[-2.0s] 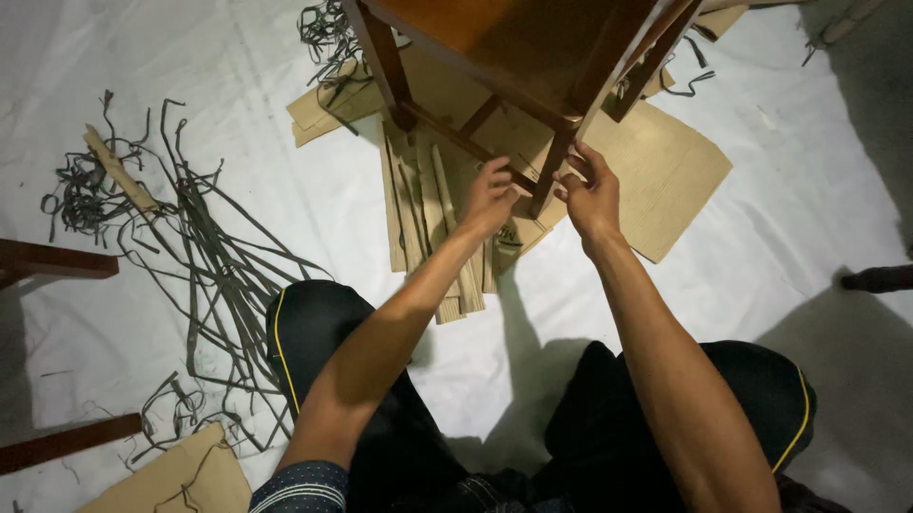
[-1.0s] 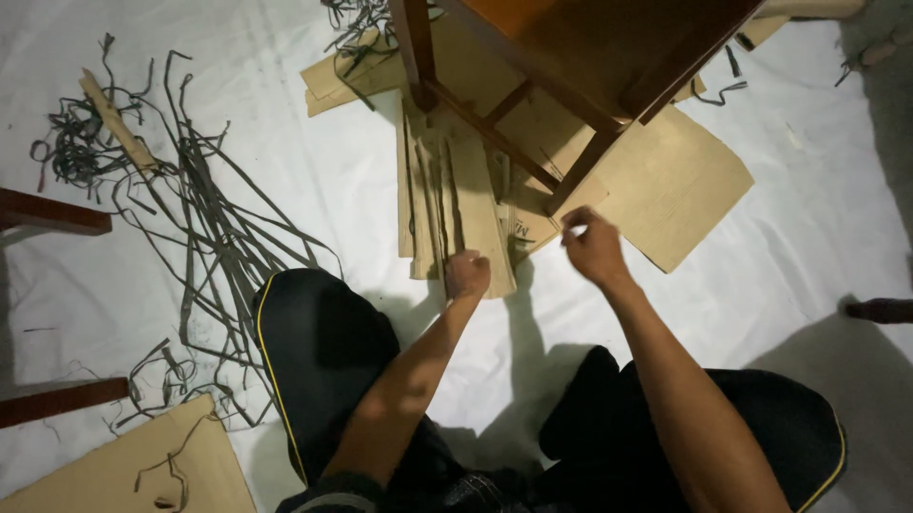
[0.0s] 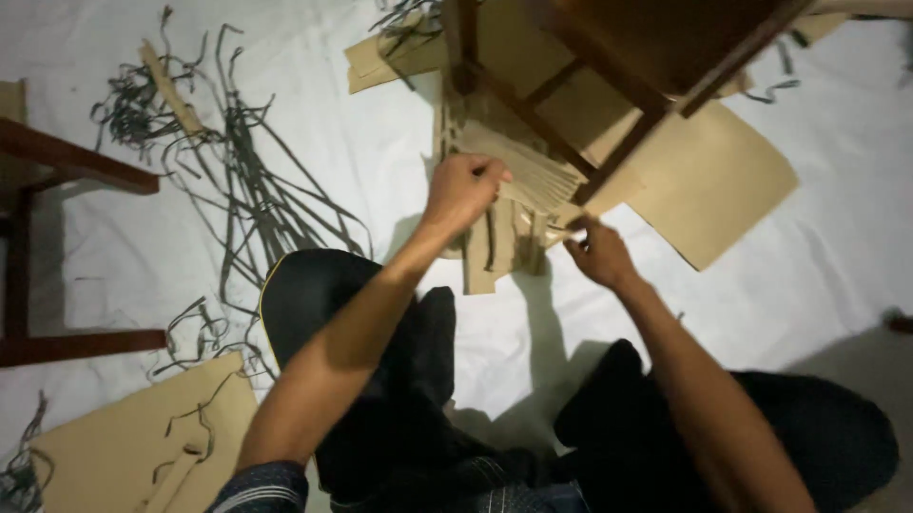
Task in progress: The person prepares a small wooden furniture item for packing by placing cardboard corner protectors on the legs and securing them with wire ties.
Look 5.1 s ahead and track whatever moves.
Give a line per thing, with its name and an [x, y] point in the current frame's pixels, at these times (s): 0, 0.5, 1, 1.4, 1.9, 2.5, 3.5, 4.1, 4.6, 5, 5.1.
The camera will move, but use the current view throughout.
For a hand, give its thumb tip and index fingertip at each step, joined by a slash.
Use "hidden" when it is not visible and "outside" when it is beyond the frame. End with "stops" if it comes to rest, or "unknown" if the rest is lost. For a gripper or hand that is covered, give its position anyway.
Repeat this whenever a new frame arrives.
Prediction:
folded cardboard strip: [516, 167] [413, 209] [400, 198] stops
folded cardboard strip: hidden [507, 208] [591, 178] [581, 189] [532, 206] [539, 214] stops
folded cardboard strip: hidden hidden hidden hidden [446, 178] [517, 218] [632, 169] [621, 175] [637, 184] [630, 176] [631, 177]
folded cardboard strip: hidden hidden hidden [458, 202] [458, 202] [458, 202] [458, 202] [480, 170] [486, 159] stops
dark wire tie: hidden hidden hidden hidden hidden hidden hidden [493, 234] [661, 172] [679, 151] [696, 148]
left hand: [501, 167]/[506, 180] [416, 256]/[417, 258] [513, 212]/[511, 169] [464, 219]/[471, 211] [466, 241]/[461, 244] [525, 236]/[530, 244] [509, 183]/[505, 175] [524, 172]/[519, 177] [639, 176]/[651, 180] [630, 176]/[641, 173] [626, 177]/[638, 170]
right hand: [571, 244]/[574, 228] [508, 287]/[516, 286] [667, 165]/[677, 159] [671, 175]/[685, 173] [550, 281]/[567, 283] [556, 268]/[534, 235] [647, 163]/[691, 146] [648, 167]/[696, 158] [680, 171]/[673, 158] [716, 156]/[703, 163] [752, 157]/[742, 160]

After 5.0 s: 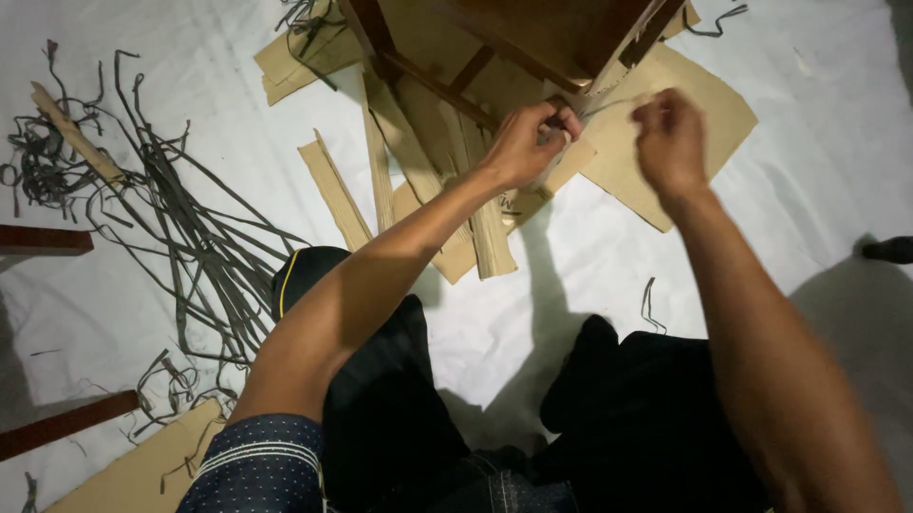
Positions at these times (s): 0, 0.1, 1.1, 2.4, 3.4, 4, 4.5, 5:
folded cardboard strip: [565, 140] [566, 140] [565, 137] [528, 151] [570, 130] [557, 138] [552, 150] [553, 151]
folded cardboard strip: [408, 150] [408, 150] [429, 166] [446, 269] stops
dark wire tie: [611, 104] [629, 97] [569, 207] [574, 231] [593, 200] [591, 183] [587, 185] [579, 178]
left hand: [565, 139]/[576, 134] [561, 140]/[572, 132] [447, 203]/[449, 194] [513, 115]/[517, 141] [577, 129]/[553, 129] [546, 112]/[543, 109] [555, 100]/[547, 113] [563, 114]/[561, 104]
right hand: [650, 104]/[639, 113] [688, 97]/[679, 102] [597, 153]/[608, 161] [550, 168]/[551, 154] [618, 117]/[612, 106] [562, 123]/[587, 78] [552, 135]/[567, 105] [574, 137]/[588, 92]

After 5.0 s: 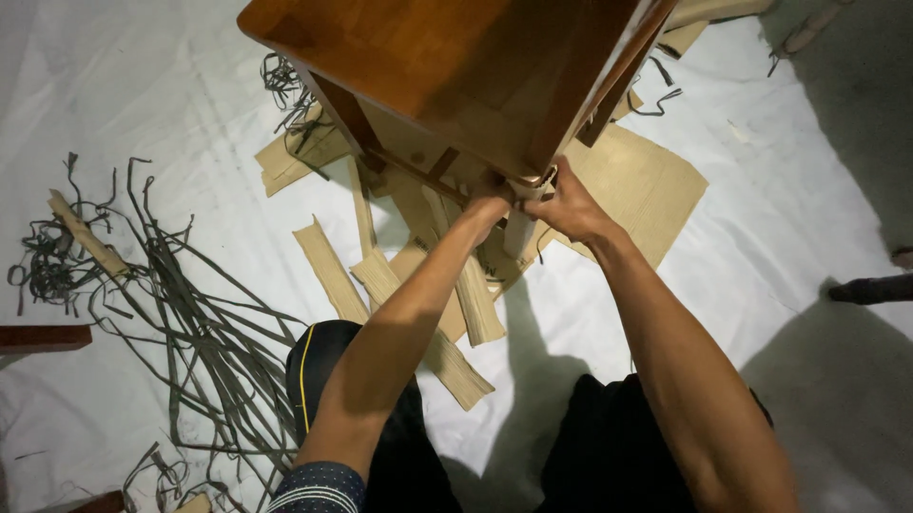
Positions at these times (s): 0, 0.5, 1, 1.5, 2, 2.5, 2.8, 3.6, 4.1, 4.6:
dark wire tie: [545, 239] [558, 233] [555, 188] [549, 242] [551, 184] [545, 174] [516, 177] [518, 185] [529, 198] [502, 200]
left hand: [526, 186]/[524, 178] [513, 172]/[511, 173] [509, 171]/[511, 170] [518, 177]/[516, 191] [510, 193]/[501, 190] [490, 178]/[480, 181] [477, 188]/[469, 188] [488, 192]/[494, 191] [523, 214]/[520, 217] [486, 209]/[487, 215]
right hand: [535, 205]/[543, 167] [548, 192]/[540, 180] [563, 180]/[551, 170] [560, 186]/[549, 179] [558, 192]/[551, 178] [535, 199]/[555, 175] [532, 186]/[559, 171] [534, 187]/[544, 193] [548, 205]/[540, 200] [536, 202]/[538, 206]

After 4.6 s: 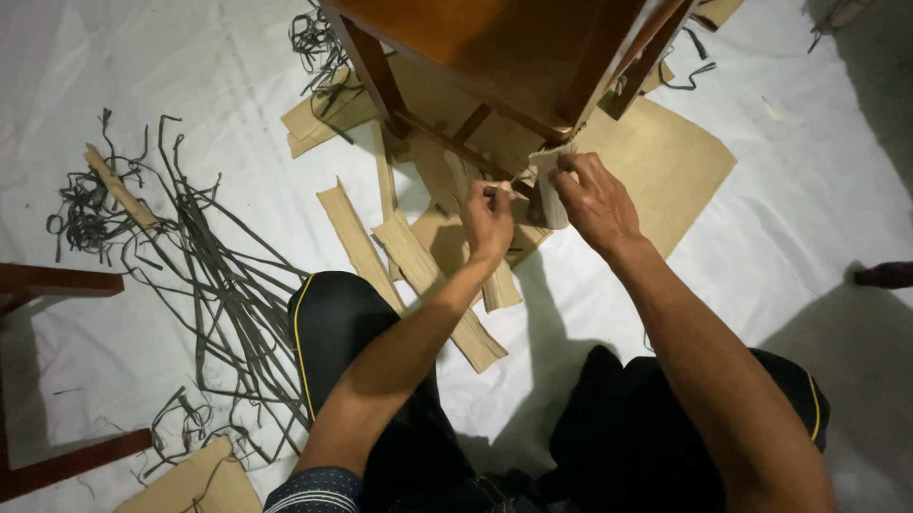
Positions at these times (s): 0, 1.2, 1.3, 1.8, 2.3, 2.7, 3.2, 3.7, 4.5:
dark wire tie: [524, 177] [534, 176] [534, 179] [531, 173] [542, 167] [549, 168] [549, 166] [554, 167] [549, 160]
left hand: [506, 186]/[507, 192] [528, 208]/[523, 173] [531, 207]/[529, 179] [524, 185]/[515, 164] [540, 165]/[535, 158] [535, 184]/[540, 167] [547, 179]/[537, 154] [550, 171]/[548, 182] [517, 160]/[519, 166]
right hand: [558, 180]/[561, 185] [544, 186]/[534, 178] [547, 187]/[536, 179] [545, 175]/[549, 187] [553, 180]/[547, 175] [557, 179]/[549, 177] [558, 174]/[556, 175] [563, 179]/[558, 175] [578, 164]/[576, 166]

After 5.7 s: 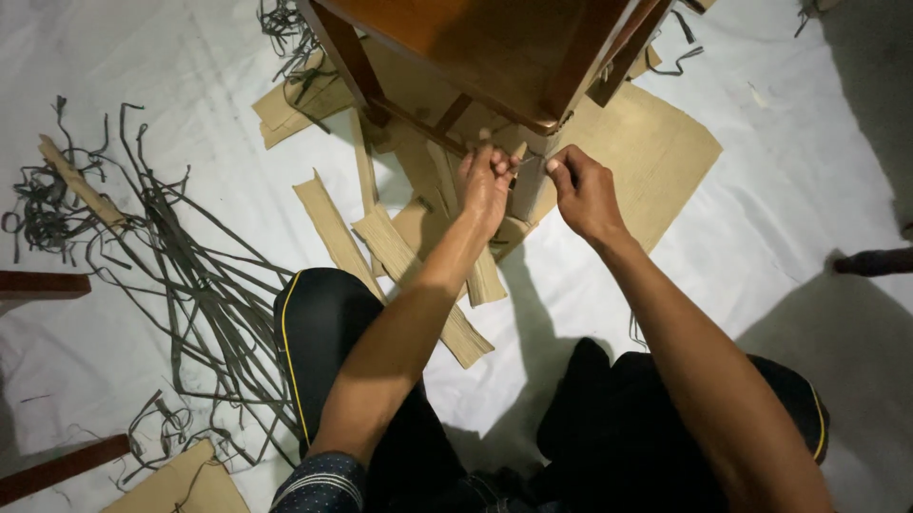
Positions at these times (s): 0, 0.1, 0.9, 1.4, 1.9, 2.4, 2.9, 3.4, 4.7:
dark wire tie: [534, 157] [534, 157] [550, 164] [556, 164] [551, 180] [551, 173] stops
left hand: [487, 140]/[486, 157] [489, 143]/[489, 155] [509, 155]/[511, 175] [537, 169]/[532, 176] [544, 177]/[540, 169] [542, 170]/[538, 166] [536, 182]/[531, 173] [541, 179]/[537, 170] [541, 177]/[537, 166]
right hand: [553, 164]/[550, 172] [553, 162]/[552, 172] [569, 159]/[566, 168] [573, 160]/[565, 168] [556, 184]/[550, 195] [551, 178]/[558, 170] [554, 178]/[558, 177] [553, 171]/[556, 175] [555, 170]/[546, 170]

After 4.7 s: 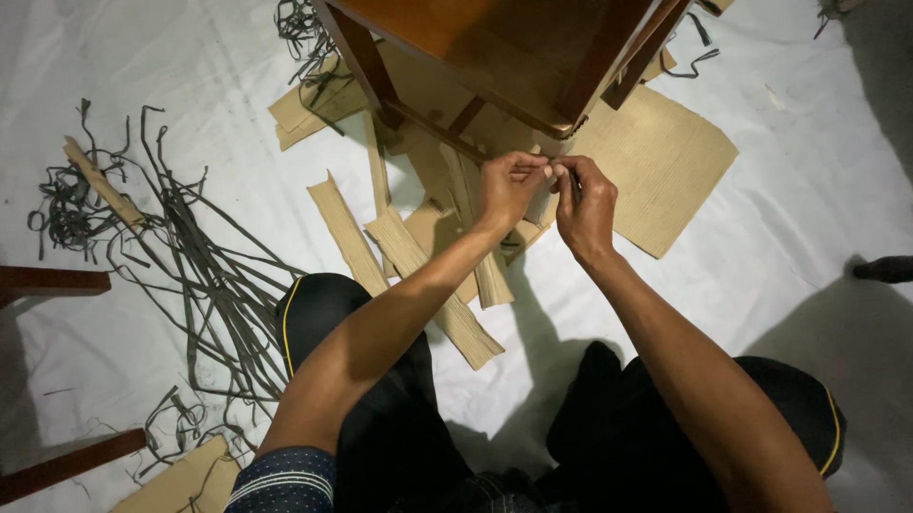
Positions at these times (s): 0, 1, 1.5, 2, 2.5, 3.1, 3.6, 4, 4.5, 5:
dark wire tie: [645, 329] [645, 329] [645, 329] [645, 329] [645, 329] [645, 329] [634, 307] [567, 281] [607, 150] [585, 155]
left hand: [547, 173]/[544, 162] [533, 163]/[538, 166] [535, 161]/[531, 162] [522, 160]/[521, 170] [509, 154]/[500, 162] [447, 282]/[441, 266] [457, 272]/[454, 256] [525, 211]/[524, 205] [509, 156]/[505, 161] [526, 119]/[545, 112]
right hand: [560, 166]/[551, 166] [589, 161]/[581, 167] [588, 169]/[583, 175] [589, 171]/[587, 179] [595, 171]/[609, 151] [657, 241]/[660, 240] [640, 325]/[645, 330] [563, 221]/[555, 227] [627, 159]/[608, 168] [602, 120]/[598, 114]

